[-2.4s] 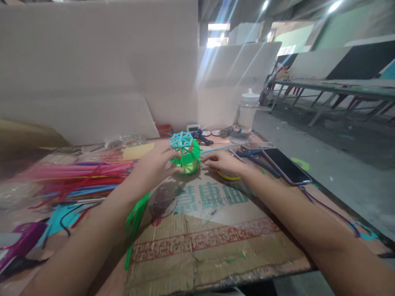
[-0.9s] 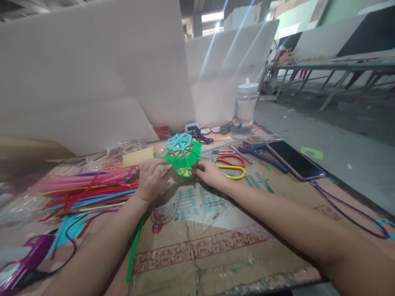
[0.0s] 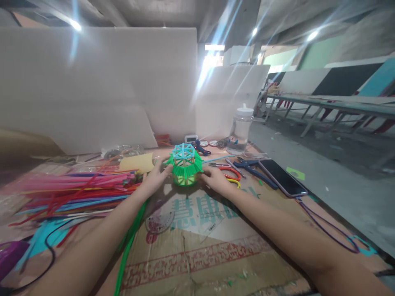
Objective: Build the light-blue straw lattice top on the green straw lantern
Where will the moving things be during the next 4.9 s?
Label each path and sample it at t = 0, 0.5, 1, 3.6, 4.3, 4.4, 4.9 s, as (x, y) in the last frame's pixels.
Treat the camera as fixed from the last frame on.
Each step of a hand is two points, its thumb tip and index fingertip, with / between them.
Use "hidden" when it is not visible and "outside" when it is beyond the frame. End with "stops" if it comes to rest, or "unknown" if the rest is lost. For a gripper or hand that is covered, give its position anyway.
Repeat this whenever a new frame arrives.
left hand: (171, 163)/(171, 158) (157, 156)/(169, 160) unknown
right hand: (199, 176)/(194, 178) (201, 171)/(200, 168) (201, 173)/(199, 174) (199, 172)/(197, 172) (205, 164)/(202, 160) (208, 158)/(205, 157) (197, 149)/(199, 154)

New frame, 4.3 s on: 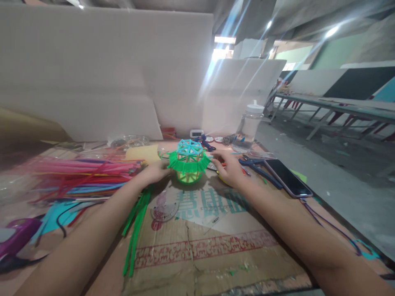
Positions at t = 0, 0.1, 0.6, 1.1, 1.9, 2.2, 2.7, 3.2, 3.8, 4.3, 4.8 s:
yellow sandpaper sheet: (142, 154) (142, 154) (142, 154) (142, 154) (142, 154) (142, 154) (142, 154) (142, 154) (142, 154) (142, 154) (152, 154)
left hand: (175, 170)/(175, 169) (170, 166)/(171, 166) (183, 138)/(183, 141) (188, 142)/(192, 147) (186, 156)/(182, 162) (186, 155)/(185, 161) (187, 155)/(185, 162) (188, 152)/(187, 162) (190, 154)/(185, 162) (149, 130)/(152, 140) (151, 153)/(152, 148)
right hand: (212, 159)/(209, 155) (216, 153)/(213, 152) (205, 143)/(206, 148) (200, 154)/(197, 155) (200, 154)/(196, 156) (200, 154)/(196, 155) (200, 155)/(196, 156) (200, 154)/(196, 155) (199, 155)/(196, 156) (205, 152)/(202, 154) (212, 143)/(209, 142)

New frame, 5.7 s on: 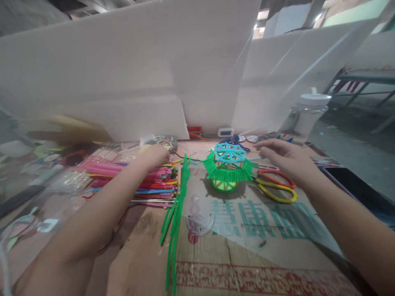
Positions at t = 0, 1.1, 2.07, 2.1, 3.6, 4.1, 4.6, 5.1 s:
chopsticks in red-printed wrapper: hidden hidden (169, 168) (168, 168) (203, 173) (162, 172) (187, 175) (253, 114)
thin wooden stick: hidden (123, 261) (123, 261) (123, 261) (123, 261) (123, 261) (143, 241) (194, 178)
bundle of multicolored straws: (131, 181) (129, 192) (126, 194) (126, 194) (99, 208) stops
left hand: (174, 158)/(174, 152) (158, 169)/(159, 161) (163, 171)/(164, 167) (162, 171)/(164, 167) (193, 157)/(202, 168) (162, 220)/(165, 230) (129, 243)/(134, 246) (206, 175)/(200, 162)
right hand: (259, 149)/(253, 148) (254, 155)/(248, 156) (178, 179)/(173, 174) (177, 175)/(174, 172) (233, 208)/(234, 212) (198, 220)/(202, 225) (210, 215)/(216, 215) (273, 180)/(259, 182)

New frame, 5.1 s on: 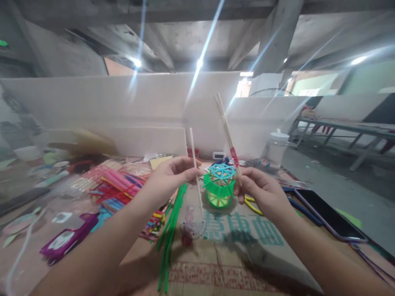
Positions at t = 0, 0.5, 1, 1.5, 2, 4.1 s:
chopsticks in red-printed wrapper: (230, 141) (200, 174) (204, 169) (200, 177) (190, 174) hidden
thin wooden stick: (196, 171) (187, 160) (178, 149) (174, 150) hidden (147, 220)
left hand: (203, 171)/(199, 166) (189, 145)/(194, 150) (195, 155)/(196, 162) (192, 151)/(186, 161) (181, 147)/(179, 156) unknown
right hand: (240, 177)/(235, 183) (215, 199)/(215, 208) (217, 201)/(215, 211) (212, 206)/(214, 216) (210, 202)/(202, 195) (249, 165)/(237, 169)

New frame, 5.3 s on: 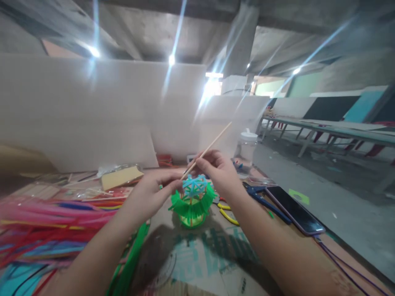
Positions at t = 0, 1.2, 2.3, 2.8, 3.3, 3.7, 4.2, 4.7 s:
yellow sandpaper sheet: (122, 177) (122, 177) (122, 177) (122, 177) (122, 177) (122, 177) (135, 174) outside
single wooden chopstick: (206, 150) (189, 199) (200, 170) (182, 180) (161, 191) (222, 169) (225, 198) (247, 195)
left hand: (186, 183)/(190, 186) (198, 184)/(194, 183) (200, 192)/(202, 187) (172, 191)/(192, 182) (220, 240)/(225, 237) (140, 167)/(142, 163) (142, 176)/(128, 183) outside
right hand: (195, 158)/(196, 160) (211, 187)/(210, 194) (195, 170)/(197, 176) (237, 169)/(238, 171) (216, 237)/(202, 232) (207, 203)/(205, 210) (211, 219)/(210, 225) (228, 218)/(231, 219)

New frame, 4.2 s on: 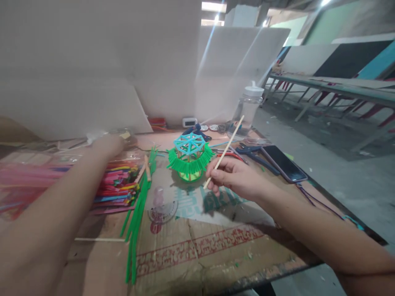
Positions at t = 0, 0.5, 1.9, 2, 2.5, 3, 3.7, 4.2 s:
yellow sandpaper sheet: (125, 135) (193, 242) (204, 215) (204, 220) (206, 217) (206, 215) (203, 221) (203, 221)
single wooden chopstick: (224, 152) (247, 150) (216, 174) (212, 197) (215, 176) (212, 176) (220, 190) (213, 194)
left hand: (135, 140)/(121, 147) (179, 248)/(197, 233) (202, 219)/(196, 208) (202, 220)/(196, 209) (202, 221)/(196, 208) (201, 221)/(196, 208) (204, 210)/(207, 215) (205, 211)/(204, 217)
right hand: (209, 172)/(208, 177) (226, 171)/(228, 172) (206, 204)/(205, 208) (206, 206)/(204, 210) (207, 206)/(206, 209) (208, 200)/(207, 202) (214, 189)/(213, 199) (208, 193)/(208, 208)

